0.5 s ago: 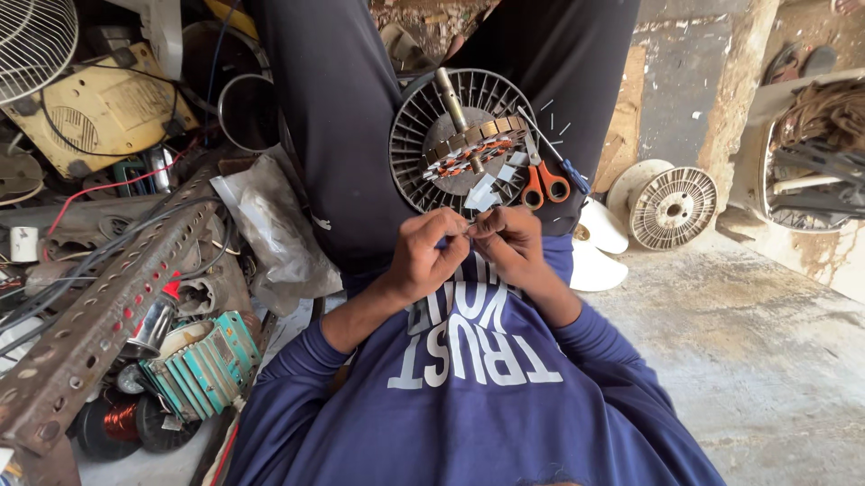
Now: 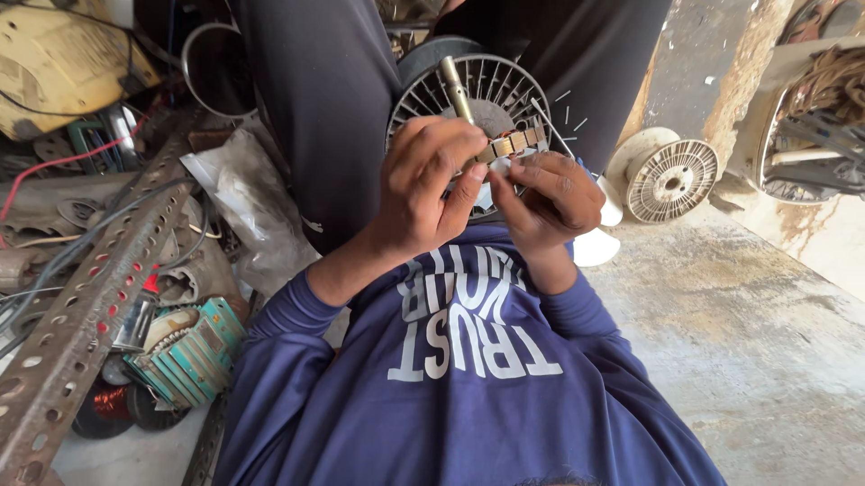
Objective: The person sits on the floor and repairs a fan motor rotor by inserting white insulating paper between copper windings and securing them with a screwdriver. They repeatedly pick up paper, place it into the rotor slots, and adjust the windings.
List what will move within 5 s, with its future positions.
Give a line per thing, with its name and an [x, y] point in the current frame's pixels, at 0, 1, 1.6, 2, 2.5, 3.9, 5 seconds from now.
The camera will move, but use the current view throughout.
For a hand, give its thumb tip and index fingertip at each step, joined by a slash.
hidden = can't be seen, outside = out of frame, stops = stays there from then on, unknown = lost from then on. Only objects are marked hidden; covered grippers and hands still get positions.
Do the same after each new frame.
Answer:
fan motor rotor with copper windings and shaft: [492, 146] [461, 128] [463, 138] [462, 133] [481, 153] [481, 153] [459, 117]
small white insulating paper piece: hidden hidden hidden hidden [507, 192] [478, 226] [482, 168]
left hand: [473, 164]/[472, 141] [473, 178]/[422, 137] [464, 186]/[428, 169] [449, 211]/[412, 203] [488, 214]/[476, 211] [476, 228]/[470, 230] [485, 172]/[459, 105]
right hand: [496, 169]/[517, 166] [490, 164]/[526, 138] [539, 155]/[548, 138] [491, 192]/[492, 174] [516, 197]/[526, 194] [479, 248]/[481, 229] [493, 160]/[498, 150]

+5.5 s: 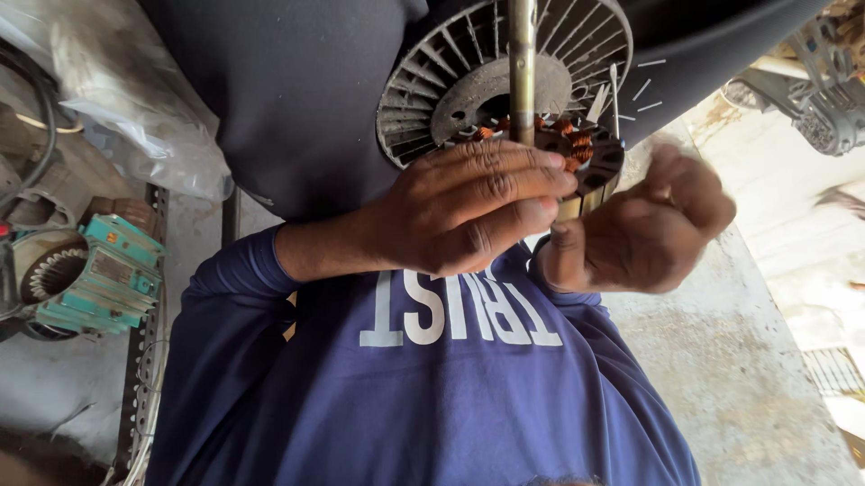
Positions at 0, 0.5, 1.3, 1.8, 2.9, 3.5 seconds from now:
fan motor rotor with copper windings and shaft: [543, 165] [530, 178] [553, 178] [577, 157] [569, 113] [569, 113]
small white insulating paper piece: [546, 211] [547, 217] [569, 210] hidden hidden hidden
small white insulating paper piece: hidden hidden hidden hidden [554, 224] [526, 243]
left hand: [547, 231]/[546, 207] [529, 231]/[527, 224] [567, 243]/[544, 230] [537, 207]/[505, 203] [550, 249]/[548, 240] [523, 248]/[503, 251]
right hand: [568, 212]/[616, 210] [549, 231]/[607, 220] [593, 232]/[642, 201] [550, 167]/[567, 165] [548, 214]/[556, 220] [530, 248]/[536, 254]

